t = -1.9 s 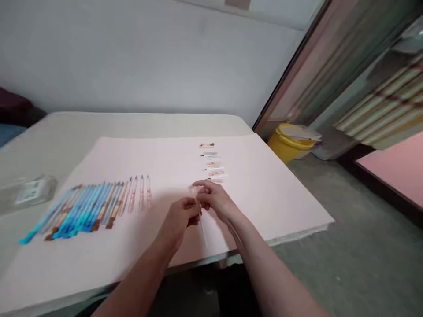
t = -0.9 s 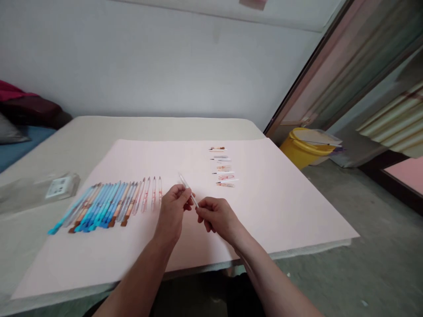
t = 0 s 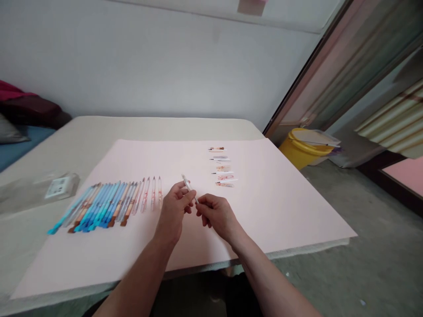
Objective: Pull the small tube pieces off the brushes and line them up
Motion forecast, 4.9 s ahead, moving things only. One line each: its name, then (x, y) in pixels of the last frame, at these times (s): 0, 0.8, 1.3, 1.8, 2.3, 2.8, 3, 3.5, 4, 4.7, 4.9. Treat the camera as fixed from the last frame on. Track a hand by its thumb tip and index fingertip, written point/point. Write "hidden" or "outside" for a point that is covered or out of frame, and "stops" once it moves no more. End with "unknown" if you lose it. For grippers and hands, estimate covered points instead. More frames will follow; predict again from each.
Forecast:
white pen grip section: (187, 183) (184, 194) (183, 197) (174, 192) (170, 191) (167, 189) (168, 189) (175, 191) (178, 191) stops
orange patterned pen barrel: (225, 184) (225, 184) (225, 184) (214, 188) (203, 194) (207, 199) (207, 199) (196, 199) (198, 202) (196, 203) (194, 201)
thin white pen refill: (196, 201) (194, 202) (194, 202) (188, 196) (183, 195) (182, 193) (183, 193) (185, 195) hidden hidden hidden
left hand: (194, 191)/(193, 183) (186, 190)/(186, 193) (183, 193)/(181, 195) (175, 189)/(172, 190) (168, 186)/(166, 188) (164, 185)/(163, 187) (165, 185)/(164, 188) (173, 186)/(174, 189) (175, 186)/(176, 188) stops
right hand: (198, 205)/(197, 209) (199, 205)/(202, 204) (230, 185)/(228, 187) (224, 190)/(221, 192) (205, 197)/(207, 198) (207, 198)/(201, 197) (207, 199)/(200, 198) (202, 202)/(195, 198) (200, 201)/(195, 199) (195, 203)/(195, 198) (194, 203)/(194, 204)

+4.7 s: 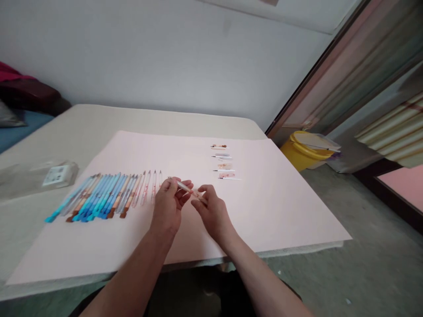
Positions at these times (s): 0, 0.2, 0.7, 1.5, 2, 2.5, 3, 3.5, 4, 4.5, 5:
left hand: (178, 179)/(179, 182) (178, 179)/(181, 182) (181, 179)/(186, 182) (190, 183)/(189, 190) (190, 184)/(192, 189) (190, 184)/(194, 186) (190, 184)/(193, 187) (190, 184)/(191, 190) (189, 185)/(191, 188) (190, 185)/(192, 188) (175, 181)/(176, 183)
right hand: (197, 199)/(197, 193) (197, 199)/(196, 199) (199, 196)/(195, 207) (196, 196)/(197, 205) (197, 197)/(197, 205) (198, 195)/(197, 204) (198, 196)/(197, 204) (197, 196)/(196, 204) (197, 197)/(197, 205) (199, 197)/(198, 204) (204, 202)/(194, 196)

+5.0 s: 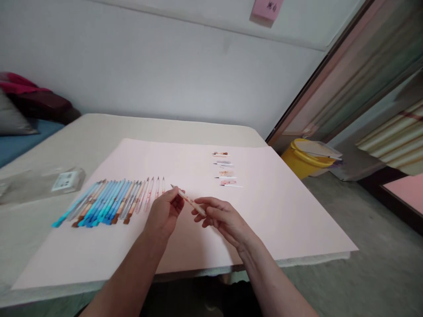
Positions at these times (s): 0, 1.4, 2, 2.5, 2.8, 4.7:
white pen grip section: (178, 192) (176, 191) (175, 189) (174, 189) (175, 190) (166, 183)
orange patterned pen barrel: (196, 207) (194, 205) (195, 204) (195, 203) (195, 204) (166, 199)
left hand: (178, 188)/(179, 189) (176, 188)/(177, 189) (177, 186)/(176, 189) (178, 185)/(176, 190) (178, 185)/(177, 190) (204, 208)/(209, 210)
right hand: (206, 208)/(197, 202) (204, 218)/(198, 206) (207, 212)/(201, 204) (205, 209)/(202, 204) (204, 208)/(201, 204) unknown

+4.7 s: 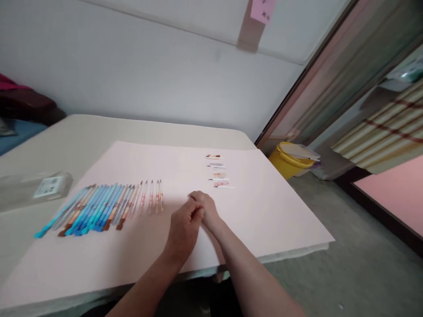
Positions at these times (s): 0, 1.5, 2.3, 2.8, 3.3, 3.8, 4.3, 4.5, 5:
thin white pen refill with dark tip: (224, 188) (224, 188) (224, 188) (245, 207) (230, 196) (213, 198) (206, 198) stops
pink patterned pen barrel: (221, 183) (221, 183) (226, 189) (227, 191) (227, 191) (224, 192) (219, 193) stops
left hand: (201, 209)/(205, 211) (210, 221)/(212, 223) (226, 236)/(228, 238) (223, 230)/(225, 231) (215, 214)/(214, 211) (207, 198)/(205, 201) (202, 197)/(201, 198) stops

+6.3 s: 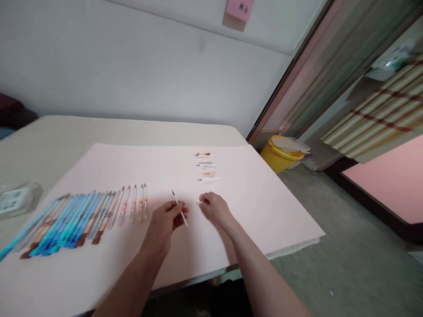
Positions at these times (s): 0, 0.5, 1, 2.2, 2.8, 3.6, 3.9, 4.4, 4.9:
thin white pen refill with dark tip: (180, 208) (181, 211) (181, 213) (193, 225) (188, 216) (170, 208) (159, 208) (161, 210) (157, 204)
pink patterned pen barrel: (200, 203) (204, 207) (204, 207) (204, 207) (204, 207) (204, 207) (202, 206) (187, 208) (185, 218)
translucent pen grip section: hidden (211, 182) (212, 190) (199, 198) (193, 200) (171, 200) (159, 200) (152, 201) (145, 197)
left hand: (184, 202)/(186, 205) (186, 205)/(187, 207) (187, 207)/(188, 208) (200, 216)/(202, 220) (193, 209)/(193, 213) (173, 200)/(178, 202) (162, 200)/(163, 202) (156, 201)/(153, 199) (151, 197)/(148, 196)
right hand: (204, 201)/(203, 204) (213, 192)/(209, 181) (214, 192)/(213, 195) (199, 191)/(202, 192) (192, 199)/(196, 197) (209, 196)/(207, 199) (212, 209)/(210, 208) (192, 212)/(194, 217) (186, 223)/(183, 219)

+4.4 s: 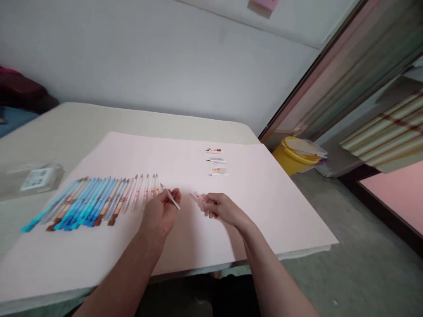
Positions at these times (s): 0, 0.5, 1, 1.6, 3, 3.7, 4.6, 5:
pink patterned pen barrel: (201, 200) (201, 208) (202, 208) (203, 208) (194, 213) (186, 202) stops
translucent pen grip section: (165, 190) (159, 186) (160, 185) (161, 185) (170, 182) stops
left hand: (169, 191)/(166, 188) (165, 186)/(162, 184) (165, 186)/(163, 184) (167, 186)/(164, 185) (175, 183)/(175, 185) (177, 184)/(174, 186) (177, 183)/(174, 179) (175, 181)/(173, 181)
right hand: (204, 205)/(205, 210) (199, 214)/(196, 210) (199, 215)/(195, 210) (198, 216)/(194, 211) (189, 213)/(187, 214) (189, 206)/(189, 209) stops

